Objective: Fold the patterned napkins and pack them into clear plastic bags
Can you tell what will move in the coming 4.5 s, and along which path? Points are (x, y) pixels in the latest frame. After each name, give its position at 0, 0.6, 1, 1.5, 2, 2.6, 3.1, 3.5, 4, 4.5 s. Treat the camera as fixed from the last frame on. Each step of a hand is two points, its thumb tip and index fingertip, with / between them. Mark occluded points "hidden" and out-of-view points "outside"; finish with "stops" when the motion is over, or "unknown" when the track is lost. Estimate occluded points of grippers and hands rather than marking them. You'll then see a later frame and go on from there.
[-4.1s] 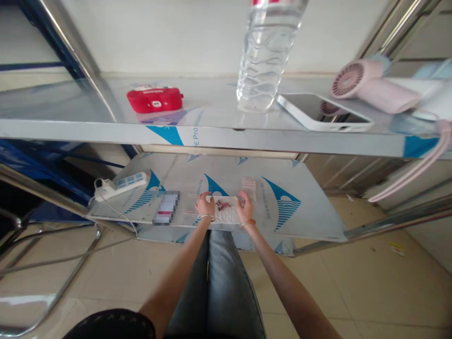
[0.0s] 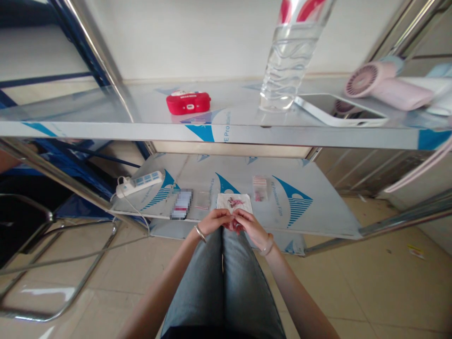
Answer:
small clear zip bag: (232, 218) (234, 216) (235, 218) (232, 210) (231, 207) (230, 217) (230, 213) stops
left hand: (236, 217)/(232, 225) (240, 223)/(235, 224) (236, 217)/(233, 225) (226, 210)/(225, 214) (232, 216)/(231, 220) (232, 225)/(234, 212) (234, 217)/(228, 210) (233, 218)/(227, 210) (233, 216)/(228, 207) (230, 216)/(227, 208)
right hand: (234, 215)/(233, 221) (234, 214)/(234, 218) (237, 215)/(238, 219) (238, 214)/(237, 218) (235, 215)/(233, 212) (230, 222)/(230, 220) (244, 203)/(241, 202) (245, 204)/(244, 206) (234, 203)/(234, 204) (242, 205)/(241, 204)

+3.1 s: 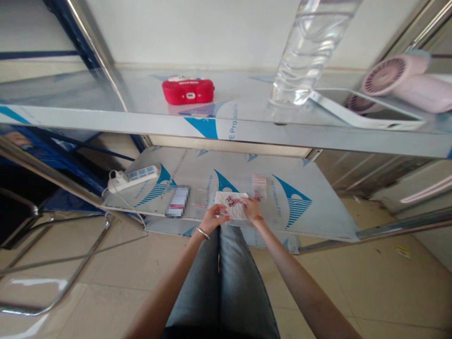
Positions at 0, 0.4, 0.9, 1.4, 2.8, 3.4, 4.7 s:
right hand: (242, 203)/(239, 201) (243, 203)/(241, 205) (232, 204)/(232, 204) (240, 204)/(239, 203) (238, 203)/(237, 204) (232, 200)/(231, 201) (226, 200)/(226, 201)

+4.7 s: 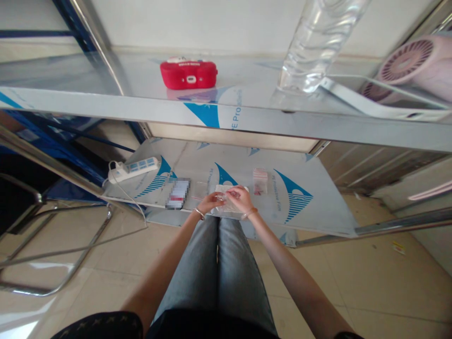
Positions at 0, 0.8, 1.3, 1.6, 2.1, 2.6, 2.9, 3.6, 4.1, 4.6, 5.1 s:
small clear zip bag: (224, 202) (224, 202) (225, 202) (225, 201) (217, 201) (223, 200) (225, 201) (228, 210) (233, 214) (236, 218) (236, 218)
left hand: (227, 204)/(224, 196) (226, 207)/(225, 198) (228, 208)/(226, 198) (228, 205)/(224, 196) (217, 195)/(219, 195) (228, 204)/(225, 193) (229, 205)/(224, 196) (226, 215)/(222, 208) (228, 221)/(224, 216) (234, 216)/(232, 210) (230, 207)/(227, 205)
right hand: (226, 193)/(226, 194) (239, 196)/(237, 196) (230, 194)/(231, 194) (231, 193)/(229, 193) (229, 197)/(228, 199) (223, 191)/(223, 194) (227, 197)/(224, 198) (233, 207)/(229, 202) (239, 209)/(235, 202) (242, 213)/(242, 203) (247, 212)/(245, 209)

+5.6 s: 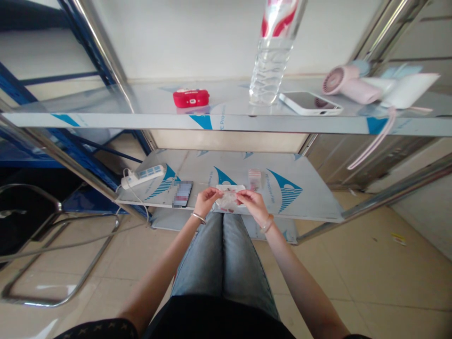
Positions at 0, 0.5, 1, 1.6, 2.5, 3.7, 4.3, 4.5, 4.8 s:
small clear zip bag: (229, 201) (231, 198) (233, 196) (232, 201) (232, 198) (231, 208) (247, 206) (254, 196) (255, 183)
left hand: (223, 193)/(222, 195) (230, 195)/(229, 197) (231, 196)/(228, 198) (228, 197)/(227, 198) (230, 195)/(229, 198) (230, 206)/(229, 207) (245, 201)/(246, 205) (250, 195)/(250, 195) (255, 179)/(254, 179)
right hand: (236, 195)/(236, 196) (233, 196)/(232, 197) (239, 193)/(238, 194) (237, 195)/(235, 195) (235, 196)/(233, 198) (232, 208)/(233, 212) (250, 203)/(252, 208) (258, 193)/(255, 197) (262, 182)/(258, 183)

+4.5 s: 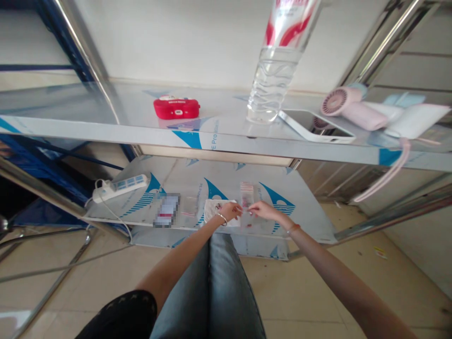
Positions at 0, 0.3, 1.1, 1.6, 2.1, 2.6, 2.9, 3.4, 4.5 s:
small clear zip bag: (246, 218) (248, 200) stops
small clear zip bag: hidden hidden (189, 207) (188, 208) (197, 210) (201, 215) (206, 218) (208, 224) (205, 218)
left hand: (242, 213)/(242, 214) (248, 196)/(247, 195) (217, 203)/(217, 197) (194, 214)/(189, 208) (200, 214)/(196, 200) (205, 219)/(202, 211) (204, 223)/(202, 206) (209, 222)/(208, 222) (208, 225)/(207, 228)
right hand: (250, 212)/(247, 216) (255, 198)/(251, 199) (245, 201)/(246, 191) (209, 220)/(205, 217) (205, 220)/(203, 214) (205, 222)/(203, 214) (209, 218)/(206, 215) (209, 219)/(209, 224) (215, 223)/(212, 222)

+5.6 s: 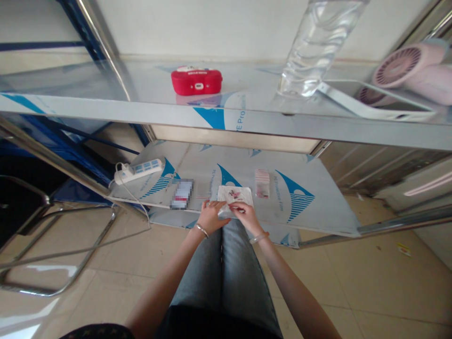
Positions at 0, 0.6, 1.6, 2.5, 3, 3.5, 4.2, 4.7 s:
small clear zip bag: (227, 210) (228, 203) stops
left hand: (228, 219)/(228, 203) (226, 206)/(222, 198) (232, 203)/(228, 196) (233, 203)/(229, 195) (230, 202)/(227, 196) stops
right hand: (232, 208)/(230, 205) (236, 206)/(237, 205) (239, 196)/(239, 196) (235, 191)/(237, 193) (237, 197)/(237, 196) (239, 197)/(239, 199) (235, 192)/(236, 194) unknown

